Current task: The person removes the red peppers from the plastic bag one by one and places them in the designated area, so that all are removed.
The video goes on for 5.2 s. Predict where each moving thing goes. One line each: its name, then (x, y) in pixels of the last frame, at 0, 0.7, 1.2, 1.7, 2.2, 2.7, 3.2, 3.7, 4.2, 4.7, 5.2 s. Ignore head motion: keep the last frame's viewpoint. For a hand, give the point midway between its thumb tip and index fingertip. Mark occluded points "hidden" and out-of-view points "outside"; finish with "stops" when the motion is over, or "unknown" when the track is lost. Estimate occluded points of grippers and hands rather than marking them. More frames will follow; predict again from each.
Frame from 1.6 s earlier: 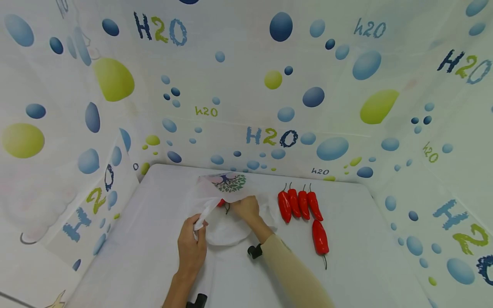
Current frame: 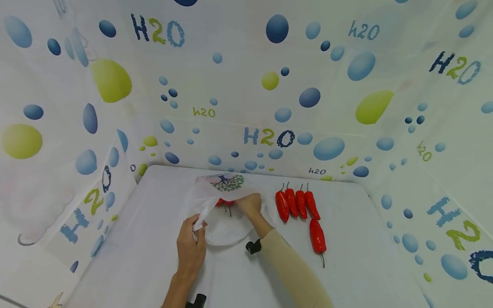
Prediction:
red pepper: (229, 203) (229, 205) (230, 205) (233, 204) (237, 202) (242, 201) (252, 201) (257, 203) (265, 207) (273, 209) (284, 214)
right hand: (238, 198) (230, 195) (231, 197) (231, 195) (234, 201) (239, 204) (248, 207) (253, 210) (260, 214) (269, 218) (278, 223)

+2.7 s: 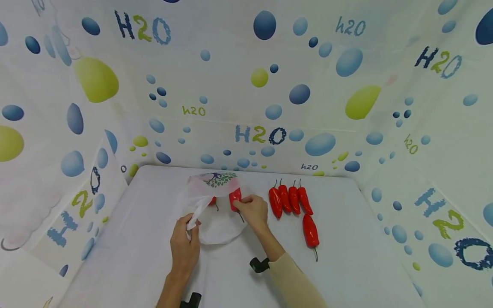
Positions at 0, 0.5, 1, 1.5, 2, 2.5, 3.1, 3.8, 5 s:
red pepper: (235, 198) (244, 198) (249, 200) (257, 204) (266, 206) (276, 210) (287, 217) (296, 225) (298, 230)
right hand: (231, 201) (241, 205) (246, 208) (253, 211) (262, 214) (271, 219) (283, 225) (292, 233) (300, 232)

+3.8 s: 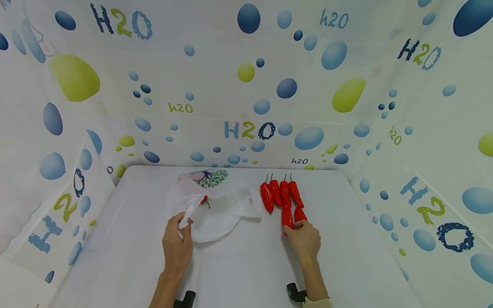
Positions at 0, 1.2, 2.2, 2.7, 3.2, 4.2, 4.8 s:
right hand: (284, 226) (291, 226) (254, 208) (232, 208) (217, 208) (200, 209) (195, 193)

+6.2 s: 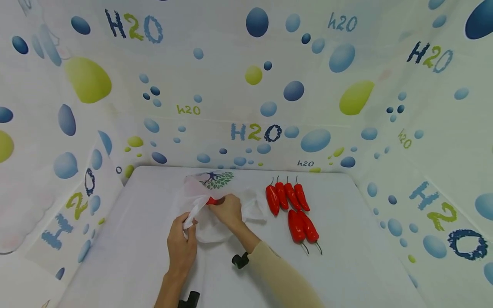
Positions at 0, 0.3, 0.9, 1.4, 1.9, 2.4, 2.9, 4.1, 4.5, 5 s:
red pepper: (213, 201) (212, 201) (215, 200) (220, 199) (227, 200) (237, 203) (252, 208) (270, 218) (277, 222) (287, 225)
right hand: (207, 205) (208, 205) (214, 204) (221, 206) (228, 210) (237, 214) (252, 221) (267, 232) (273, 234) (281, 238)

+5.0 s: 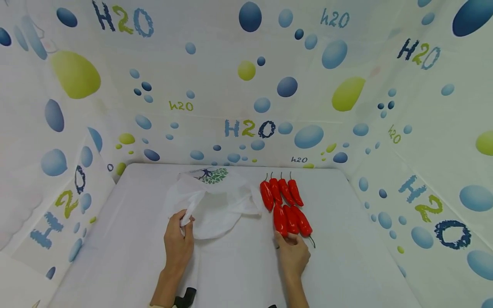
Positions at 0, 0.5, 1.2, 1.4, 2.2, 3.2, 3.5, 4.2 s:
right hand: (275, 233) (276, 234) (272, 221) (267, 214) (235, 201) (214, 196) (212, 192) (204, 181)

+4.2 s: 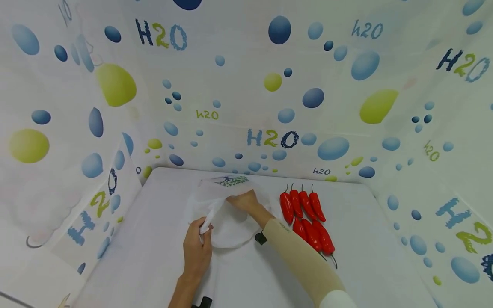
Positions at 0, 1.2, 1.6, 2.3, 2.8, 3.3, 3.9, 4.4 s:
red pepper: hidden hidden (231, 195) (237, 197) (243, 199) (247, 203) (251, 207) (264, 213)

